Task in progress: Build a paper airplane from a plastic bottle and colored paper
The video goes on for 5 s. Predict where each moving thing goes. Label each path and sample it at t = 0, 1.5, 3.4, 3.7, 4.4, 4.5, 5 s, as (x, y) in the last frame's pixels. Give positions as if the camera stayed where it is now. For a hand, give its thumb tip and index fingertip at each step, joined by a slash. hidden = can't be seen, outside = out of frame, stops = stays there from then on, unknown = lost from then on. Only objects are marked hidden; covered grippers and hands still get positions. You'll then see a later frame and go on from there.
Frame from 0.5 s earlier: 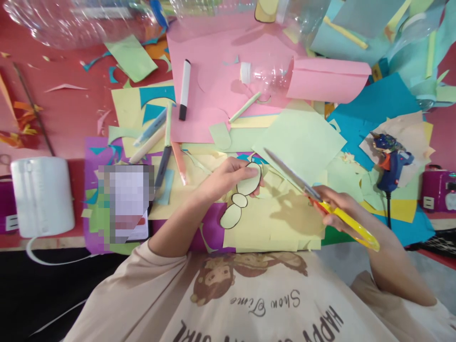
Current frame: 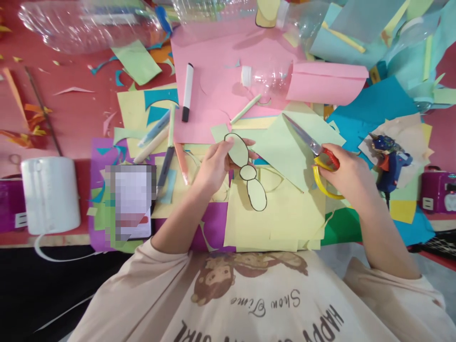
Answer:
light green paper propeller cutout: (248, 172) (272, 159) (258, 149) (257, 152) (257, 157) (256, 157) (259, 160)
blue hot glue gun: (392, 161) (392, 161) (392, 161) (392, 160) (412, 159) (414, 157) (370, 172)
left hand: (234, 133)/(250, 144) (267, 169)/(276, 148) (260, 159)/(262, 132) (257, 163)/(261, 136) (256, 168)/(261, 141) (255, 169)/(260, 142) (259, 172)/(264, 145)
right hand: (316, 166)/(318, 148) (278, 147)/(286, 150) (339, 158)/(340, 147) (380, 178)/(390, 174) (388, 178)/(407, 174) (391, 178)/(411, 172) (339, 189)/(339, 190)

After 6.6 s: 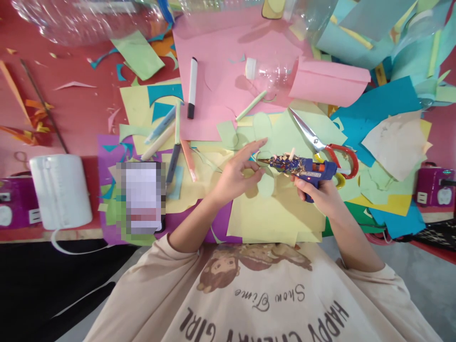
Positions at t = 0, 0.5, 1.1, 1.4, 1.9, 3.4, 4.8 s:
blue hot glue gun: (305, 169) (312, 169) (326, 165) (326, 167) (316, 166) (318, 172) (348, 161)
right hand: (293, 180)/(296, 186) (297, 180)/(299, 183) (309, 176)/(308, 178) (308, 178)/(308, 180) (300, 176)/(302, 180) (302, 182)/(305, 185) (328, 177)/(335, 178)

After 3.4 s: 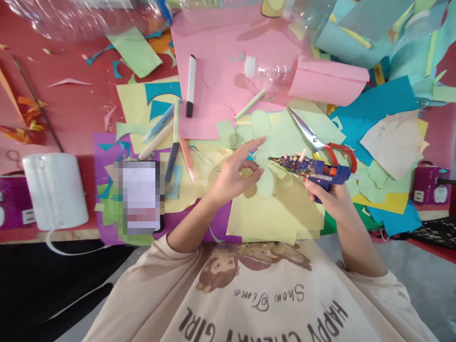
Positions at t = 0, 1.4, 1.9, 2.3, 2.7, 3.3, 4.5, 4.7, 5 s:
light green paper propeller cutout: (263, 156) (263, 156) (262, 156) (256, 152) (246, 145) (247, 147) (260, 152) stops
blue hot glue gun: (317, 171) (347, 159) (394, 155) (392, 154) stops
plastic bottle wrapped in pink paper: (309, 78) (309, 78) (309, 78) (309, 78) (310, 78) (324, 164) (312, 179) stops
left hand: (261, 170)/(268, 139) (261, 170)/(267, 139) (260, 170)/(265, 137) (257, 165)/(257, 133) (249, 157)/(244, 124) (247, 160)/(250, 127) (248, 170)/(269, 143) stops
right hand: (301, 181)/(304, 184) (327, 176)/(334, 177) (390, 162)/(398, 177) (344, 119)/(360, 92) (305, 103)/(318, 58) (336, 181)/(341, 152) (327, 192)/(318, 168) stops

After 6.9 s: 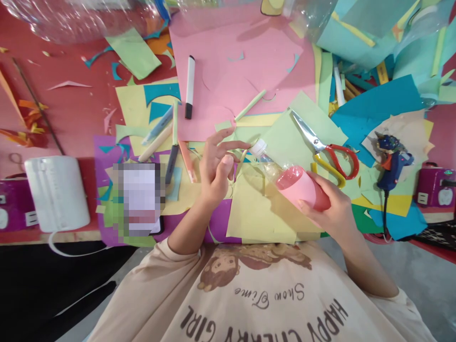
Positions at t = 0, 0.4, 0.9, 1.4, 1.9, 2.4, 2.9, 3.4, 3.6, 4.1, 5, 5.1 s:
light green paper propeller cutout: (254, 145) (254, 143) (253, 144) (254, 146) (244, 157) (234, 171) (254, 147) (256, 142) (255, 144) (258, 151) stops
plastic bottle wrapped in pink paper: (294, 183) (294, 183) (293, 185) (292, 184) (285, 190) (279, 196) (294, 185) (294, 181) (294, 181) (297, 187) (290, 189) (291, 189)
left hand: (231, 155)/(236, 133) (228, 147)/(242, 138) (221, 148)/(244, 138) (232, 166)/(259, 136) (208, 150)/(250, 121) (221, 164)/(265, 133) (231, 161)/(263, 131) (235, 157)/(260, 136) (241, 154)/(255, 142) (254, 164)/(250, 157) (241, 165)/(260, 142) (240, 165)/(260, 142)
right hand: (298, 198)/(304, 176) (300, 197)/(307, 175) (299, 200)/(304, 176) (296, 201)/(303, 178) (294, 205)/(298, 182) (291, 208)/(289, 186) (302, 199)/(307, 177) (301, 196)/(305, 174) (300, 196)/(306, 174) (307, 202)/(307, 178) (299, 204)/(303, 179) (300, 204)/(304, 180)

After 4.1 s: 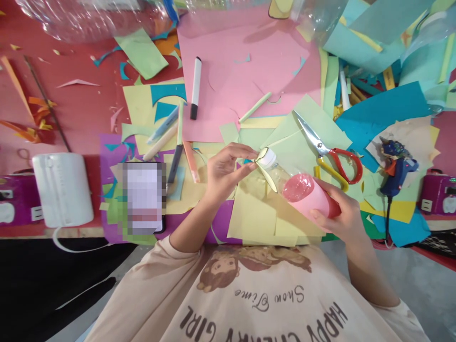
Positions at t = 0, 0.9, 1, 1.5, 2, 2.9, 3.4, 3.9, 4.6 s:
light green paper propeller cutout: (262, 154) (261, 151) (262, 151) (259, 154) (241, 150) (263, 174) (261, 169) (225, 112) (225, 112)
plastic bottle wrapped in pink paper: (301, 191) (294, 193) (294, 193) (291, 192) (295, 181) (282, 105) (282, 105) (281, 60) (281, 60)
small light green paper piece: (229, 133) (229, 133) (229, 133) (229, 133) (229, 133) (229, 133) (229, 133) (216, 151) (217, 126)
left hand: (257, 166)/(254, 159) (245, 167)/(264, 145) (244, 167)/(265, 144) (255, 164)/(266, 147) (247, 153)/(248, 132) (267, 174)/(264, 154) (229, 139)/(228, 124) (228, 153)/(223, 154) (226, 122)/(232, 125)
right hand: (310, 206)/(310, 182) (301, 208)/(307, 183) (302, 208)/(307, 184) (299, 205)/(303, 181) (308, 192)/(313, 167) (275, 158)/(293, 121) (279, 155)/(293, 125) (274, 157)/(281, 159) (290, 149)/(282, 150)

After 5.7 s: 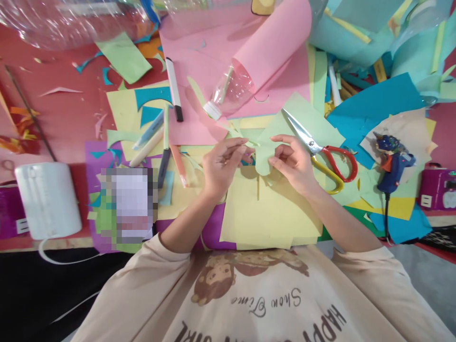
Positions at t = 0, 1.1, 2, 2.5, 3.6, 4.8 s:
small light green paper piece: (263, 156) (261, 164) (258, 164) (260, 170) (260, 170) (257, 164)
left hand: (245, 145)/(244, 143) (257, 165)/(261, 158) (260, 162)/(249, 163) (264, 164)/(250, 165) (262, 162)/(244, 173) (256, 155)/(247, 150)
right hand: (269, 159)/(271, 141) (266, 163)/(262, 155) (258, 171)/(270, 175) (261, 163)/(272, 170) (260, 165)/(276, 171) (266, 165)/(259, 157)

